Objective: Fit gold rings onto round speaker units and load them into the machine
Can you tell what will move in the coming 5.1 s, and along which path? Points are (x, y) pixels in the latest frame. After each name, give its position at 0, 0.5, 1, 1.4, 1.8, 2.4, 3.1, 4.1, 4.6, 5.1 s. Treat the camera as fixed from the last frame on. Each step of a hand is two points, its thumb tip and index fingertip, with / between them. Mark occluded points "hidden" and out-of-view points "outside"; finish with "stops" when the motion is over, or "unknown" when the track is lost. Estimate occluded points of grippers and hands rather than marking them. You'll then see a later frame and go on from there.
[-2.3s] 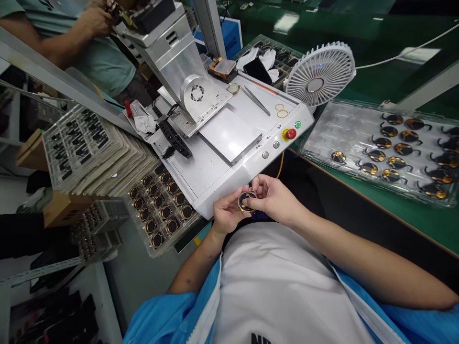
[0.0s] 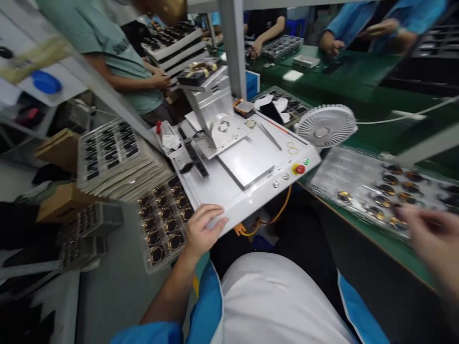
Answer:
gold ring: (199, 69) (199, 69) (199, 69) (223, 81) (251, 37) (305, 182) (276, 226) (274, 234) (258, 236) (251, 233)
round black speaker unit: (345, 196) (345, 196) (345, 196) (345, 196) (345, 196) (345, 196) (345, 196) (313, 194) (268, 213) (257, 207)
gold ring: hidden hidden (162, 188) (175, 151) (229, 87) (230, 93) (215, 82) hidden hidden hidden
left hand: (224, 218)/(224, 211) (164, 195)/(160, 199) (166, 189)/(160, 196) (175, 155)/(173, 158) (238, 83)/(226, 89) (248, 124)/(236, 88) (270, 231)/(267, 213) (271, 237)/(270, 218) (258, 245)/(261, 212) (249, 237)/(255, 208)

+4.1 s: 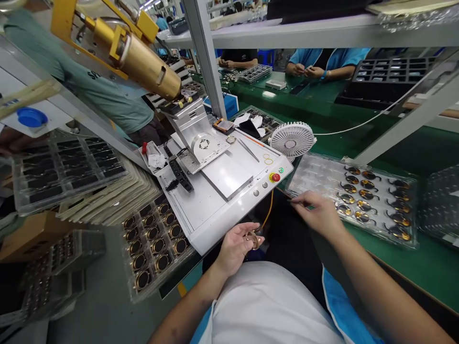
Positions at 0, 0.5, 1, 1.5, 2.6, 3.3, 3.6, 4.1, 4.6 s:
gold ring: (254, 240) (239, 243) (233, 241) (241, 246) (237, 232) (236, 236) (236, 237) (237, 237) (227, 223)
round black speaker unit: (290, 200) (248, 222) (238, 217) (231, 213) (249, 221) (237, 235) (237, 236) (237, 236) (228, 222)
left hand: (254, 244)/(253, 226) (240, 253)/(244, 221) (232, 247)/(238, 218) (250, 256)/(231, 215) (243, 247)/(235, 221) (241, 251)/(232, 223) (241, 253)/(231, 225) (242, 250)/(231, 227) (229, 232)/(227, 215)
right hand: (295, 202)/(293, 203) (251, 221)/(241, 214) (244, 198)/(249, 201) (243, 199)/(248, 198) (245, 223)/(252, 223) (235, 237)/(244, 229) (235, 238)/(243, 228) (230, 239)/(245, 237) (238, 188)/(252, 191)

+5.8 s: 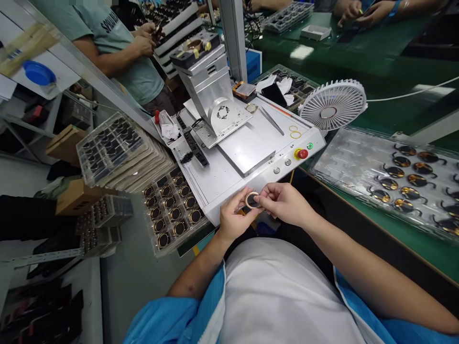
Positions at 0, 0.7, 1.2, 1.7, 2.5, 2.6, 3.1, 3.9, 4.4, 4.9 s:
gold ring: (194, 47) (194, 47) (194, 47) (194, 47) (247, 34) (279, 59) (301, 170) (270, 209) (256, 216) (267, 213)
round black speaker unit: (407, 150) (407, 150) (407, 150) (407, 150) (407, 150) (407, 150) (407, 150) (407, 150) (409, 142) (421, 136)
gold ring: hidden hidden hidden (180, 173) (227, 70) (230, 67) (224, 66) (199, 46) hidden hidden
left hand: (261, 209)/(249, 186) (242, 213)/(242, 202) (185, 188)/(179, 188) (181, 177)/(175, 185) (219, 57)/(221, 69) (228, 54)/(227, 76) (242, 108)/(231, 65) (269, 215)/(266, 199) (259, 224)/(256, 207) (270, 224)/(266, 207)
right hand: (254, 202)/(261, 205) (380, 192)/(385, 204) unknown

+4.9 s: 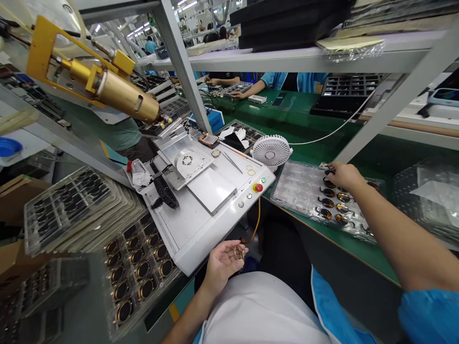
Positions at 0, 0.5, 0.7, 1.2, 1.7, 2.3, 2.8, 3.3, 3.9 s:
gold ring: (239, 251) (245, 258) (242, 265) (229, 254) (231, 263) (242, 264) (233, 257) (226, 252) (226, 255)
round black speaker unit: (331, 170) (239, 227) (231, 230) (218, 238) (207, 235) (224, 231) (226, 239) (217, 253) (220, 254)
left hand: (241, 262)/(238, 244) (248, 275)/(244, 232) (243, 281)/(239, 236) (229, 267)/(231, 234) (239, 278)/(219, 233) (250, 282)/(239, 242) (240, 272)/(227, 241) (231, 270)/(220, 242) (231, 269)/(220, 242)
right hand: (313, 172)/(313, 166) (244, 226)/(238, 221) (242, 228)/(237, 226) (233, 214)/(240, 216) (228, 210)/(238, 210) (231, 230)/(234, 230) (233, 237)/(240, 236) (221, 258)/(234, 246) (223, 256)/(232, 246)

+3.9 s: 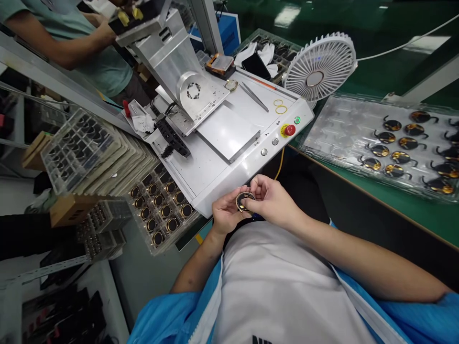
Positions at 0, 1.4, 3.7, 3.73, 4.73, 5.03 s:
gold ring: hidden hidden (180, 26) (180, 26) (232, 1) (307, 111)
gold ring: hidden hidden (132, 189) (131, 187) outside outside
left hand: (250, 215)/(238, 190) (253, 205)/(236, 180) (151, 184)/(149, 195) (152, 182)/(150, 191) (174, 6)/(177, 29) outside/(179, 40)
right hand: (242, 203)/(253, 193) (241, 153)/(258, 158) unknown

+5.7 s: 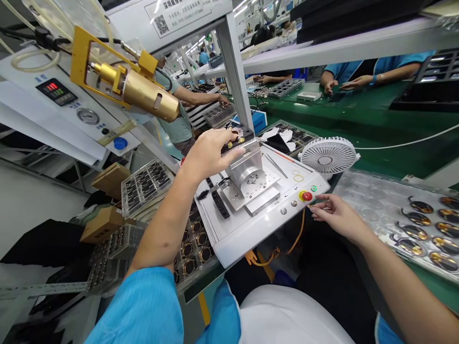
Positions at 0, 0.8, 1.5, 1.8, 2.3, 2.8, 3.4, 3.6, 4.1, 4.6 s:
gold ring: (316, 207) (318, 217) (277, 251) (273, 255) (279, 260) (282, 267) (268, 266) (266, 255) (260, 260) (283, 272)
round black speaker unit: (421, 206) (421, 206) (421, 203) (421, 202) (389, 205) (283, 239) (268, 241) (265, 234) (258, 230) (274, 229)
left hand: (243, 150)/(238, 143) (276, 245)/(276, 235) (278, 257)/(274, 241) (278, 263)/(274, 247) (285, 270)/(282, 251) (289, 288)/(281, 243) (266, 275)/(273, 245) (263, 262)/(267, 233) (265, 272)/(260, 232) (291, 287)/(279, 241)
right hand: (307, 208)/(313, 198) (306, 225)/(303, 205) (384, 199)/(393, 204) (408, 202)/(420, 200) (383, 208)/(382, 197) (282, 240)/(280, 232) (276, 241)/(275, 248) (271, 222)/(274, 226) (278, 193)/(287, 189) (271, 231)/(270, 229)

